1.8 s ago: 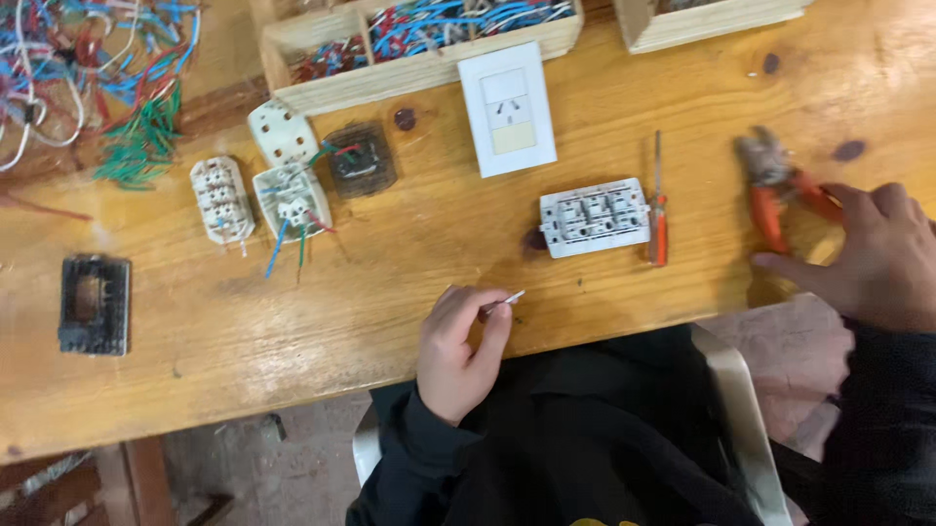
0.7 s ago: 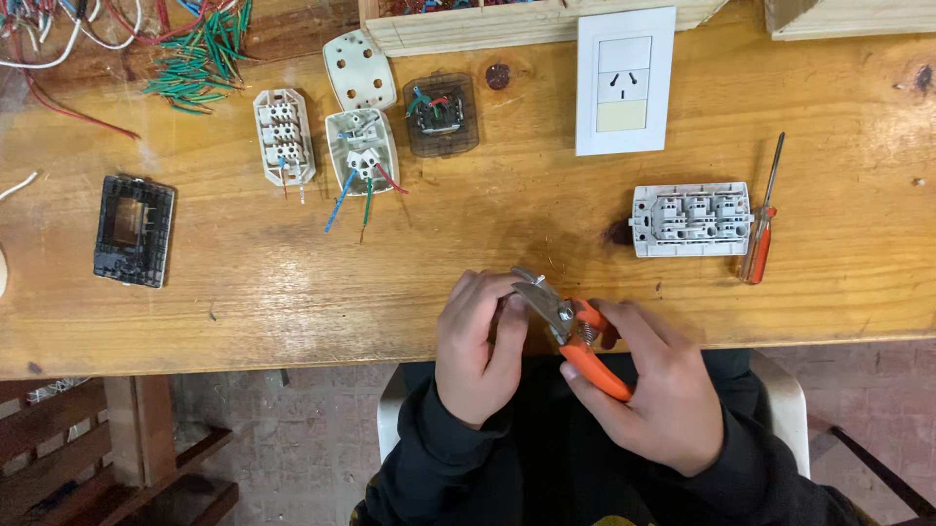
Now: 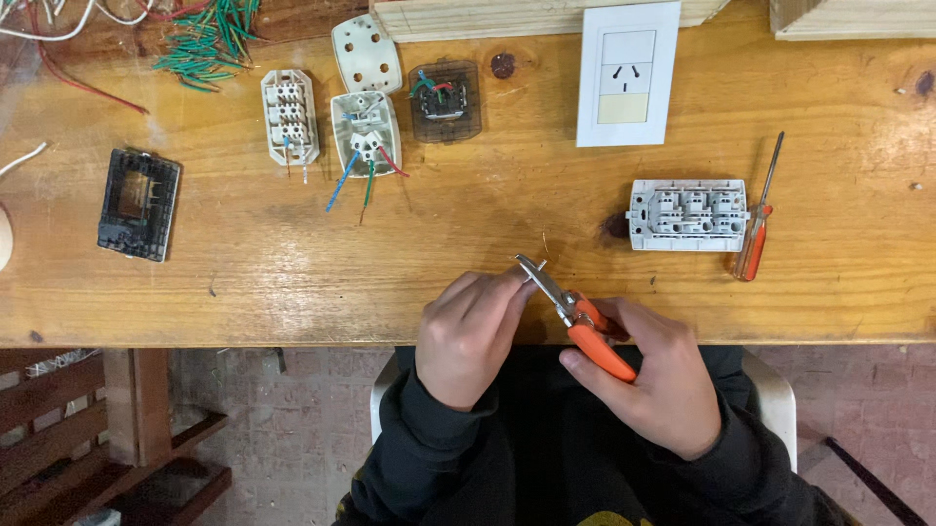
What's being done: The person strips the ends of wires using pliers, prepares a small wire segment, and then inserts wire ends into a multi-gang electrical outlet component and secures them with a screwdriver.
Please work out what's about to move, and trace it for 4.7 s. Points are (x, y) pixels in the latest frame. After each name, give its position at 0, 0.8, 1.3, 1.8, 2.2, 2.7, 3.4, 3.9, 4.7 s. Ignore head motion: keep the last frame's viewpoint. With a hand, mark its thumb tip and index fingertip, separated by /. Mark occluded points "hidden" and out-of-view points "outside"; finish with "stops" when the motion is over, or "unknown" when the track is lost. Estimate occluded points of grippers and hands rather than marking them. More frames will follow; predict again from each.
orange-handled cutting pliers: (581, 317) (593, 317) (593, 318) (601, 320) (609, 314) (633, 309) (617, 318) (615, 328) (676, 319)
short white wire segment: (532, 275) (543, 277) (543, 278) (548, 282) (558, 275) (572, 263) (565, 277) (557, 287) (544, 272)
left hand: (534, 284)/(528, 275) (537, 286)/(541, 294) (537, 288)/(543, 302) (540, 290)/(558, 306) (553, 285)/(566, 307) (576, 281)/(568, 271) (563, 287)/(568, 293) (549, 298)/(566, 313) (541, 287)/(556, 299)
right hand: (565, 354)/(584, 328) (591, 358)/(597, 338) (601, 357)/(600, 338) (611, 360)/(605, 339) (616, 352)/(609, 317) (622, 349)/(628, 334) (618, 356)/(624, 338) (619, 363)/(628, 358) (671, 373)/(663, 317)

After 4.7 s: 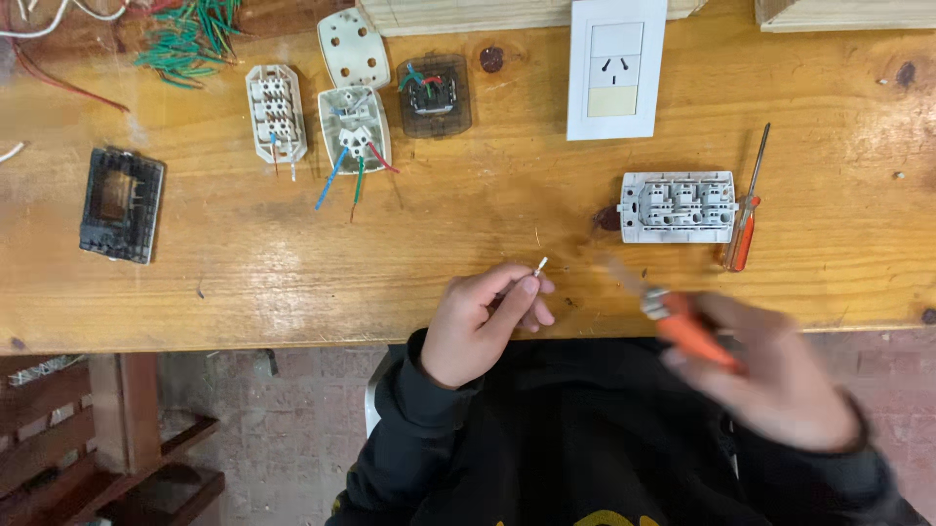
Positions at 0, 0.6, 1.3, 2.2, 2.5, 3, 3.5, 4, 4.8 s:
orange-handled cutting pliers: (670, 313) (860, 188) (884, 186) stops
short white wire segment: (538, 269) (568, 275) (570, 265) (540, 203) (548, 246) (558, 311) (566, 326) (567, 317) (565, 314)
left hand: (535, 284)/(550, 296) (567, 287)/(572, 290) (571, 267)/(569, 291) (537, 203)/(542, 221) (546, 251)/(547, 257) (557, 317)/(553, 308) (551, 320)/(552, 348) (569, 324)/(569, 315) (565, 324)/(570, 336)
right hand: (665, 367)/(657, 312) (778, 209)/(879, 173) (641, 230)/(663, 224) (640, 3)/outside (560, 289)/(550, 228) (567, 315)/(568, 314) (574, 328)/(569, 327) (573, 320)/(594, 268) (582, 308)/(595, 308)

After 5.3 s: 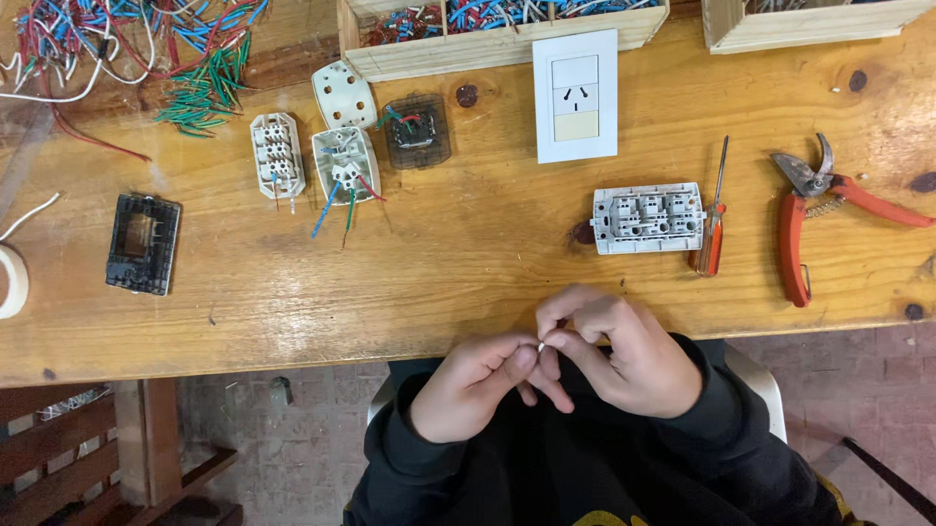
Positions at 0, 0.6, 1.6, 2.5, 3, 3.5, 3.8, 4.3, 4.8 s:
short white wire segment: (540, 346) (510, 303) (549, 301) (553, 312) (551, 315) (554, 314) (554, 329) (595, 333) hidden
left hand: (534, 347)/(552, 379) (513, 303)/(517, 306) (555, 316)/(547, 299) (547, 327)/(542, 322) (545, 332)/(542, 331) (544, 329)/(551, 331) (544, 339)/(550, 341) (587, 334)/(588, 329) (633, 245)/(620, 169)
right hand: (563, 326)/(588, 337) (533, 345)/(569, 295) (558, 290)/(550, 296) (560, 300)/(564, 307) (558, 309)/(565, 314) (577, 316)/(565, 295) (572, 331)/(564, 329) (611, 351)/(601, 336) (705, 225)/(698, 222)

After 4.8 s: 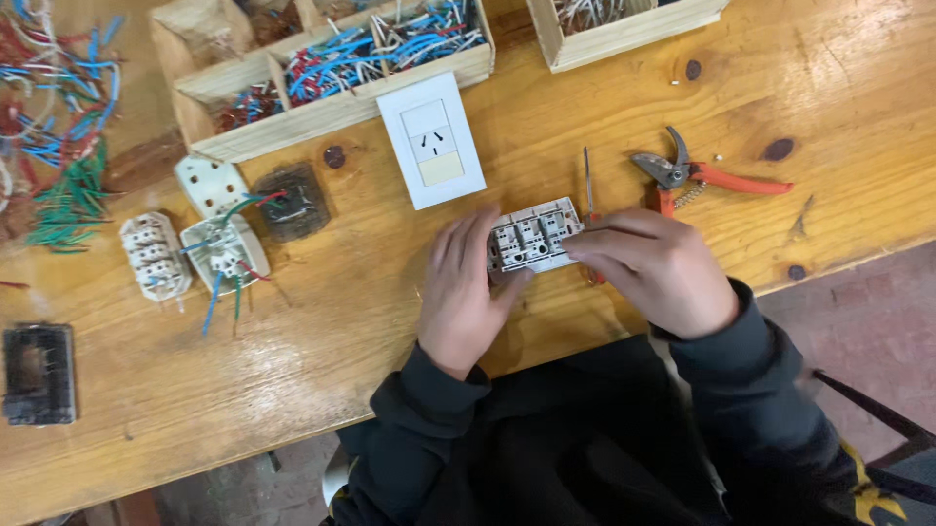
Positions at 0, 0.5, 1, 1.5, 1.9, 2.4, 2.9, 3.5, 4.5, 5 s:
short white wire segment: hidden hidden hidden hidden (457, 336) (461, 354) (460, 366) (471, 362) (469, 362) (469, 369)
white multi-gang outlet module: (535, 240) (482, 285) (473, 283) stops
left hand: (528, 272)/(492, 206) (487, 312)/(454, 262) (476, 313)/(447, 270) (477, 314)/(447, 270) (467, 342)/(438, 326) (450, 358)/(452, 354) (447, 371)/(454, 358) (449, 373)/(460, 364) (469, 371)/(472, 367) (459, 384)/(469, 382)
right hand: (579, 246)/(571, 245) (521, 269)/(497, 279) (517, 271)/(486, 275) (503, 271)/(486, 279) (464, 336)/(467, 322) (471, 355)/(464, 341) (473, 369)/(468, 359) (488, 377)/(473, 370) (468, 362)/(471, 355) (491, 374)/(480, 370)

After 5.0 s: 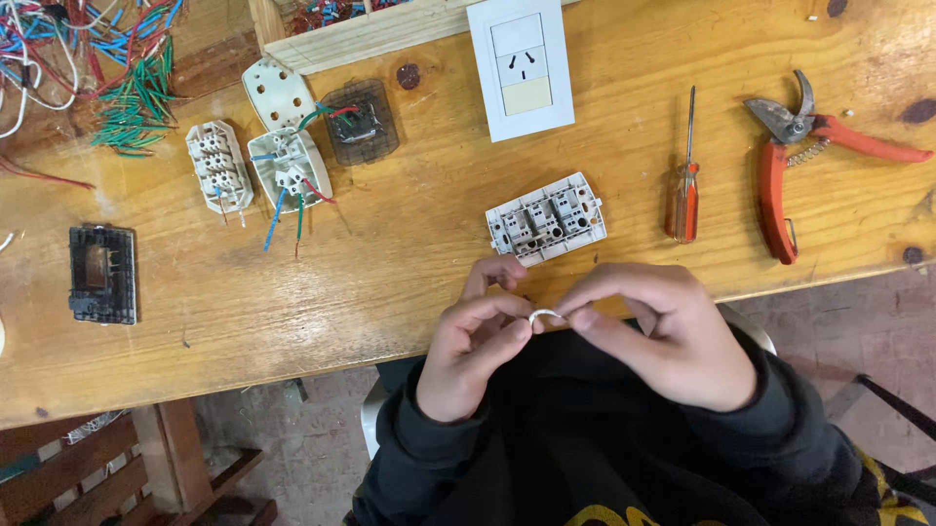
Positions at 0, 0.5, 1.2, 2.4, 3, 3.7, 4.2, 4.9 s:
short white wire segment: (544, 313) (560, 346) (560, 303) (552, 305) (551, 308) hidden hidden hidden
left hand: (530, 327)/(540, 327) (546, 350)/(565, 352) (547, 323)/(558, 331) (547, 309)/(548, 305) (556, 313)/(546, 307) (556, 276)/(509, 217) (536, 262)/(507, 214) (534, 264)/(504, 214)
right hand: (573, 319)/(560, 314) (571, 342)/(555, 325) (580, 314)/(574, 294) (565, 304)/(561, 294) (564, 327)/(556, 316) (580, 236)/(562, 230) (574, 230)/(557, 227) (565, 250)/(547, 233)

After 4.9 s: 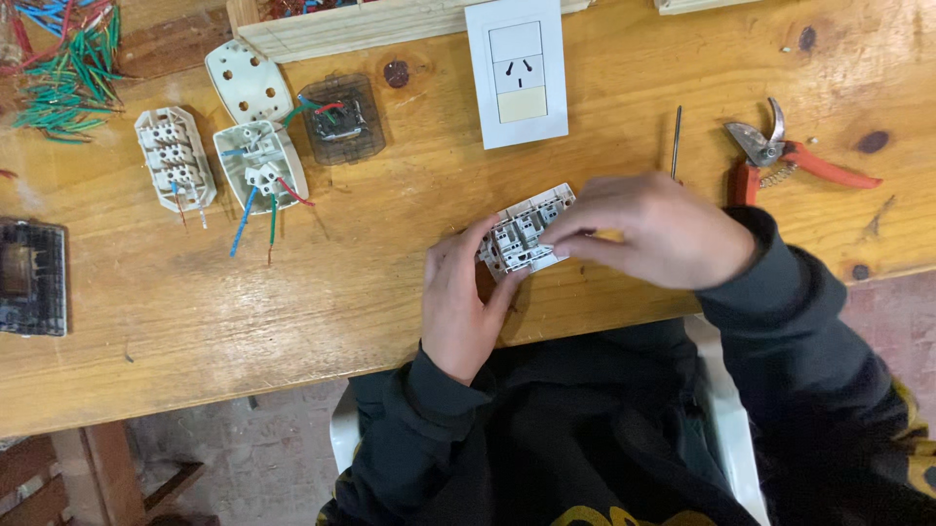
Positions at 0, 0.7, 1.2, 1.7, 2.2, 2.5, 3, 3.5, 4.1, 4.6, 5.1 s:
short white wire segment: hidden hidden (546, 235) (547, 231) hidden hidden hidden hidden hidden (553, 235) (568, 237)
white multi-gang outlet module: (531, 234) (532, 241) (531, 241) (531, 240) (527, 241) (531, 240) (531, 240) (532, 239) (530, 234) (529, 232) (549, 221)
left hand: (524, 270)/(495, 218) (524, 274)/(482, 212) (521, 273)/(477, 212) (520, 273)/(474, 209) (518, 272)/(478, 213) (521, 272)/(478, 211) (520, 274)/(478, 212) (520, 275)/(478, 211) (521, 272)/(476, 209) (522, 270)/(476, 208) (554, 258)/(569, 240)
right hand: (560, 257)/(543, 239) (558, 242)/(546, 232) (547, 233)/(546, 223) (552, 231)/(545, 219) (552, 237)/(542, 218) (551, 243)/(540, 216) (554, 236)/(549, 225) (558, 241)/(552, 232) (576, 232)/(561, 220) (571, 235)/(564, 231) (574, 244)/(569, 233)

